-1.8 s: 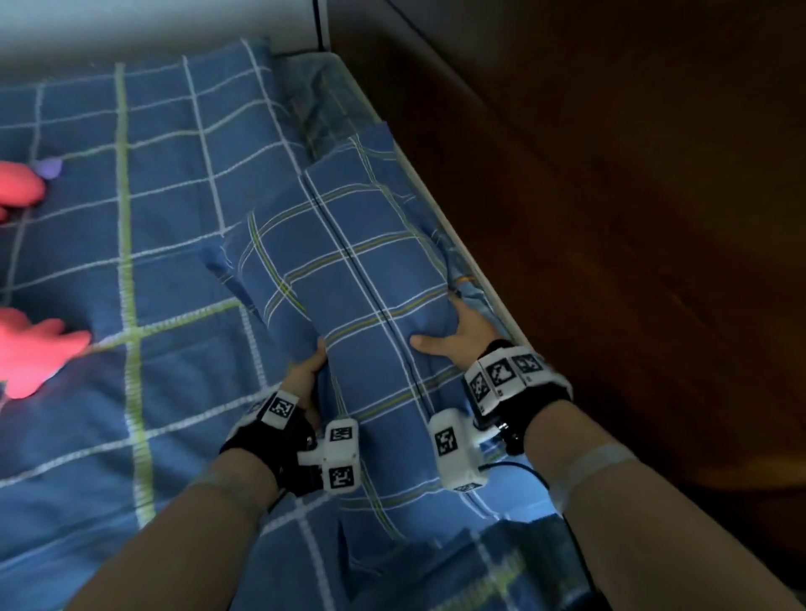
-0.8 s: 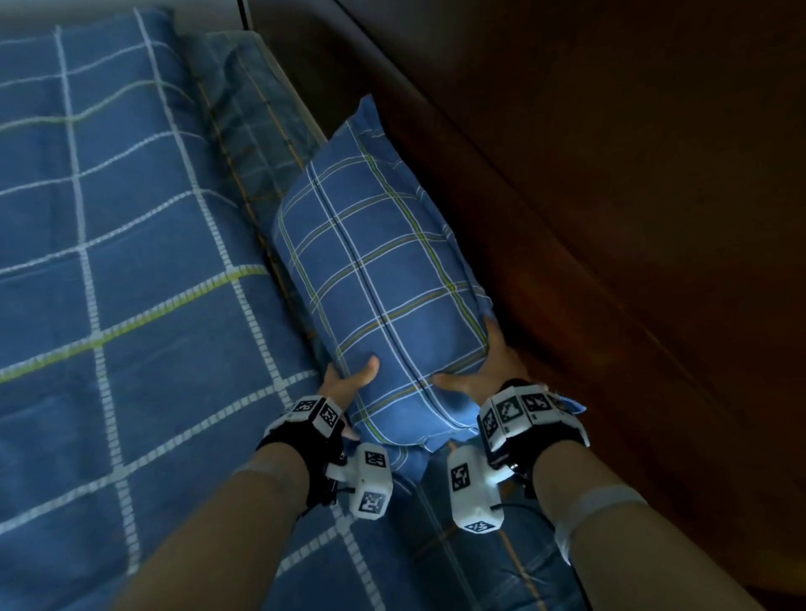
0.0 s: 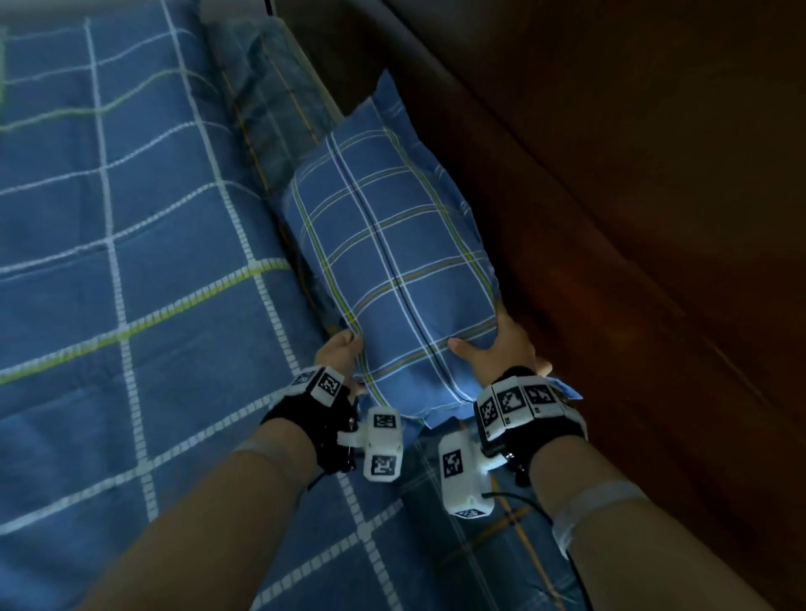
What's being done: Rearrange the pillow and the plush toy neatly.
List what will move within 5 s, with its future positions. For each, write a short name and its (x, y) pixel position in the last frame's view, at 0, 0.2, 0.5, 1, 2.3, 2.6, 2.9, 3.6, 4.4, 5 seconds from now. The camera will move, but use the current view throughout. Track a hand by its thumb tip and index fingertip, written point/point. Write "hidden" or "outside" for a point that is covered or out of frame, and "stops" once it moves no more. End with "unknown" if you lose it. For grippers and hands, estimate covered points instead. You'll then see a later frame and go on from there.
blue plaid pillow: (397, 265) (393, 267) (375, 281) (375, 281) hidden hidden hidden hidden hidden hidden
left hand: (367, 338)/(374, 338) (368, 349)/(372, 336) (307, 387)/(318, 387) unknown
right hand: (446, 337)/(485, 299) (450, 339)/(498, 300) (371, 359)/(391, 329) unknown

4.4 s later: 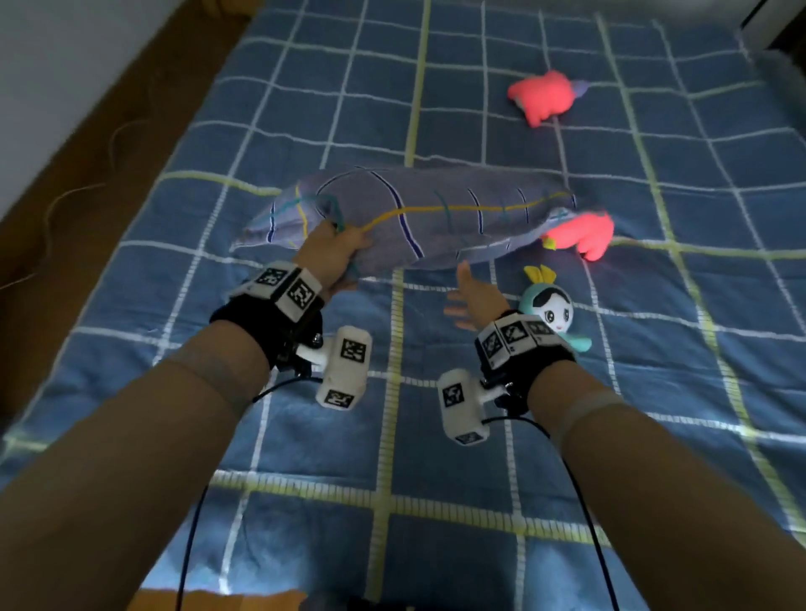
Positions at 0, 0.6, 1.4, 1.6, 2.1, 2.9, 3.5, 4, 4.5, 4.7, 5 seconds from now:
purple plaid pillow: (416, 217) (176, 218) (315, 387) (315, 387) (286, 375) (290, 376) (296, 377) (295, 372) (295, 377) (292, 382) (320, 384)
left hand: (377, 237)/(369, 232) (170, 297)/(157, 287) (222, 504)/(220, 499) (220, 504)/(225, 514) (228, 466)/(223, 477) (233, 420)/(229, 411) (244, 354)/(249, 349) (210, 284)/(222, 288) (233, 313)/(226, 313) (240, 372)/(243, 384) (274, 384)/(286, 382)
right hand: (454, 259)/(448, 281) (201, 239)/(221, 181) unknown

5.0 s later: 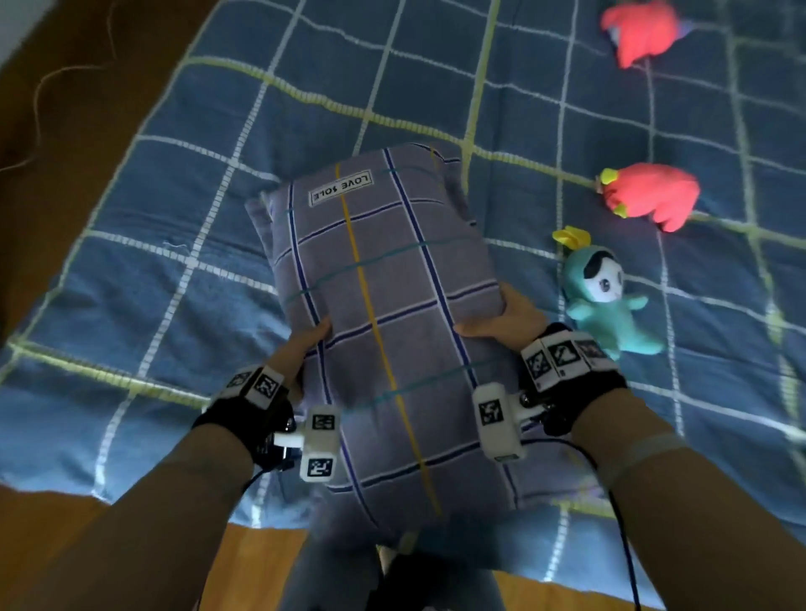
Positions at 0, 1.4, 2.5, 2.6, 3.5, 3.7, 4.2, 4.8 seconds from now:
purple plaid pillow: (388, 334) (459, 286) (656, 43) (675, 166) (621, 228) (654, 160) (596, 245) (580, 278)
left hand: (332, 326)/(340, 325) (390, 161)/(288, 157) outside (791, 193)/(735, 163) outside outside outside (464, 83)/(454, 79)
right hand: (451, 326)/(464, 287) (516, 307)/(468, 296) (663, 260)/(710, 221) outside outside outside outside (546, 136)/(538, 38)

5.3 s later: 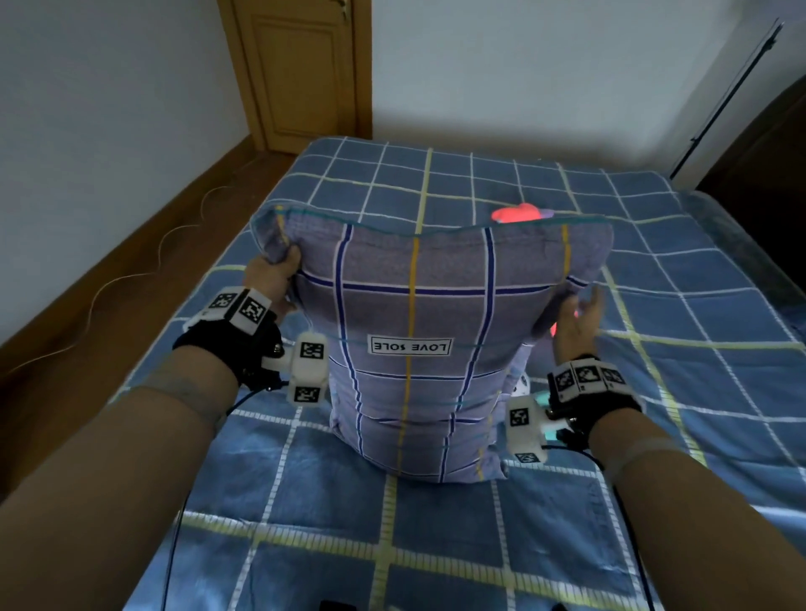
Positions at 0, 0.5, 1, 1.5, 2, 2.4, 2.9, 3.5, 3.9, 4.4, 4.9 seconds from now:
purple plaid pillow: (426, 346) (408, 314) (392, 291) (99, 268) outside outside outside outside (90, 7) outside (279, 2)
left hand: (296, 246)/(299, 256) (351, 316)/(328, 289) (357, 305)/(343, 293) (20, 311)/(1, 287) outside outside outside outside outside outside outside
right hand: (563, 287)/(586, 285) (465, 315)/(471, 331) (430, 322)/(462, 292) (194, 289)/(228, 240) outside outside outside outside/(6, 17) (104, 19)/(134, 14) (204, 12)/(224, 9) (282, 5)/(305, 11)

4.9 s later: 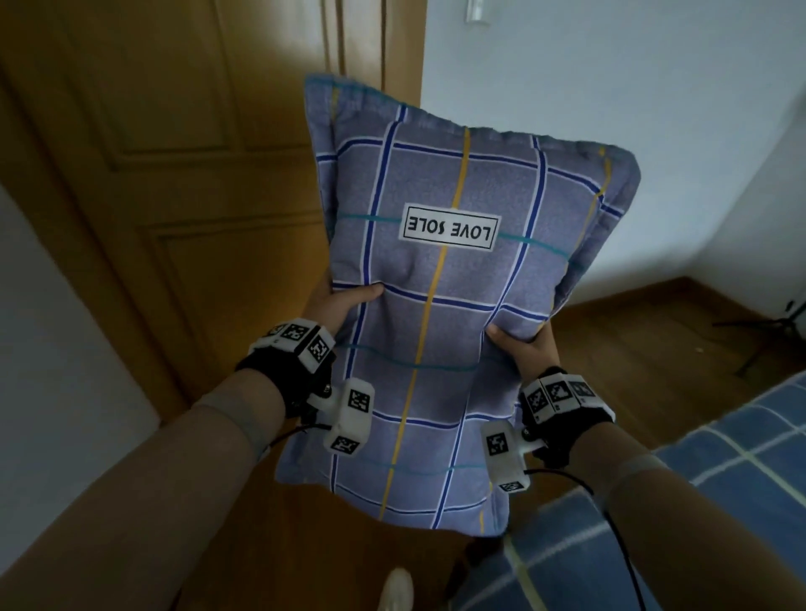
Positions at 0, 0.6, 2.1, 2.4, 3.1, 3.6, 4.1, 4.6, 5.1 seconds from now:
purple plaid pillow: (441, 302) (537, 216) outside outside outside outside outside outside outside
left hand: (387, 278)/(376, 281) (508, 190)/(503, 183) outside outside outside outside outside outside outside
right hand: (485, 326)/(515, 298) (559, 217)/(586, 216) outside outside outside outside outside outside outside

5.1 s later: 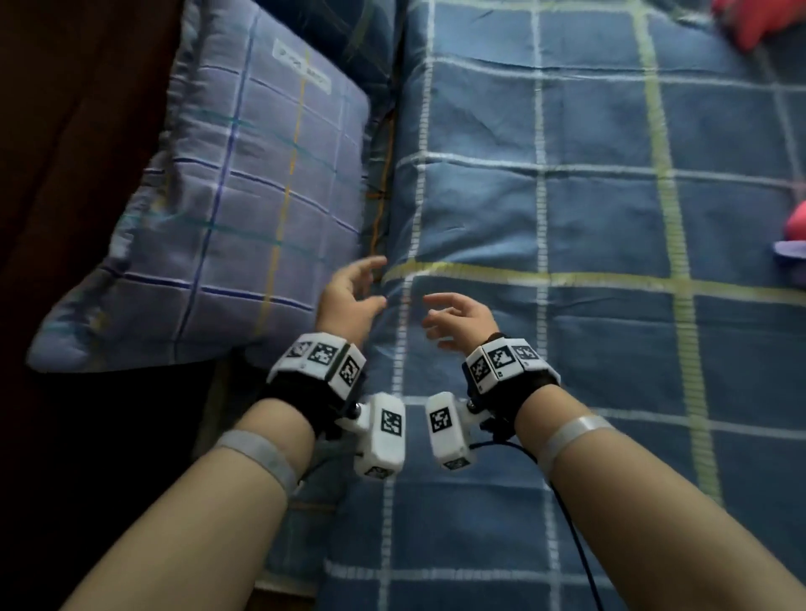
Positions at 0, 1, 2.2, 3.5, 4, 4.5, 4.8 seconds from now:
pink plush toy with purple ears: (796, 229) outside (305, 459) (194, 440) (193, 432) (202, 430) (202, 430)
left hand: (379, 306)/(381, 261) (692, 359)/(633, 290) (303, 468)/(284, 458) (184, 437)/(163, 427) (213, 475)/(208, 466) (408, 514)/(400, 544) outside
right hand: (429, 315)/(422, 299) (780, 284)/(772, 245) (465, 442)/(458, 443) (417, 449)/(427, 449) (418, 450)/(429, 448) (496, 518)/(499, 516) outside

